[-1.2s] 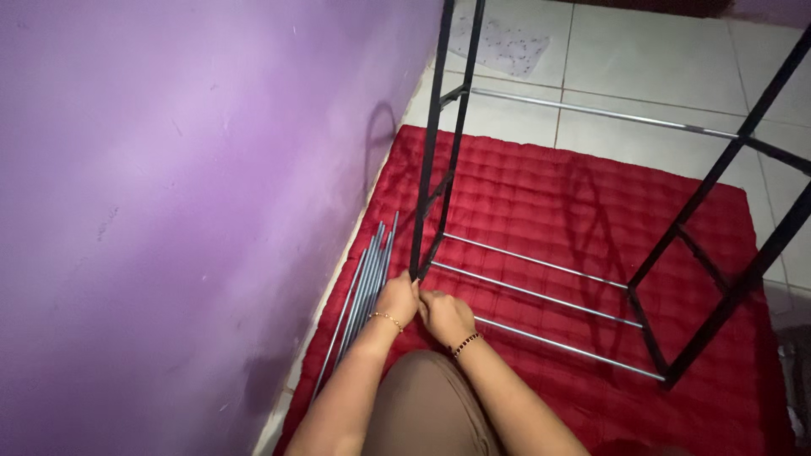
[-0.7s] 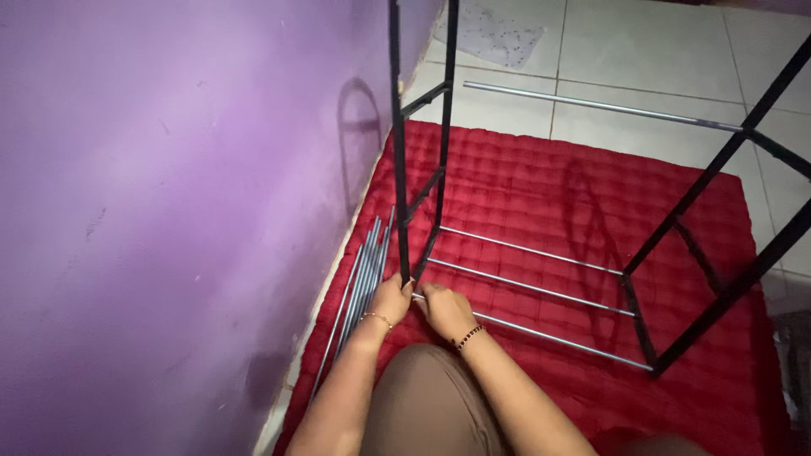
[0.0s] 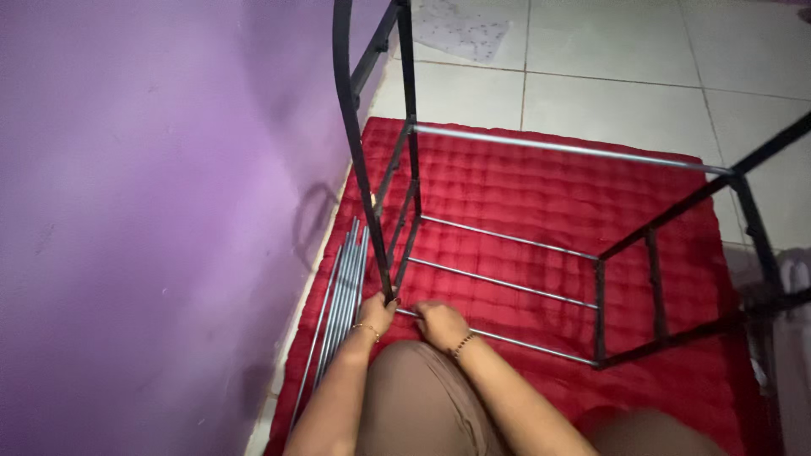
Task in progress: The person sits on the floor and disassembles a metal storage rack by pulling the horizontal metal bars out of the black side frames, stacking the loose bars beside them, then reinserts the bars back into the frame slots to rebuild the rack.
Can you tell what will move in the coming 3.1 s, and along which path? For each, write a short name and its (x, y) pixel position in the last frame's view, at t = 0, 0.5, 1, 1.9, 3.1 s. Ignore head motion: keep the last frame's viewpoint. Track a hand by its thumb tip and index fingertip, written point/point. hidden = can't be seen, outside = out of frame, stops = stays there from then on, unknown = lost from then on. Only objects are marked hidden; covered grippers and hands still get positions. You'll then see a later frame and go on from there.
black metal rack frame with silver crossbars: (520, 209) (523, 203) (512, 191) (497, 181) (508, 175)
silver metal bar: (497, 338) (492, 330) (476, 324) (478, 309) (469, 303)
left hand: (397, 300)/(393, 290) (504, 326)/(497, 318) (542, 347)/(538, 336) (591, 327)/(584, 319) (590, 329)/(580, 328)
right hand: (418, 321)/(419, 311) (577, 352)/(582, 355) (608, 320)/(617, 321) (596, 321)/(605, 307) (595, 326)/(598, 315)

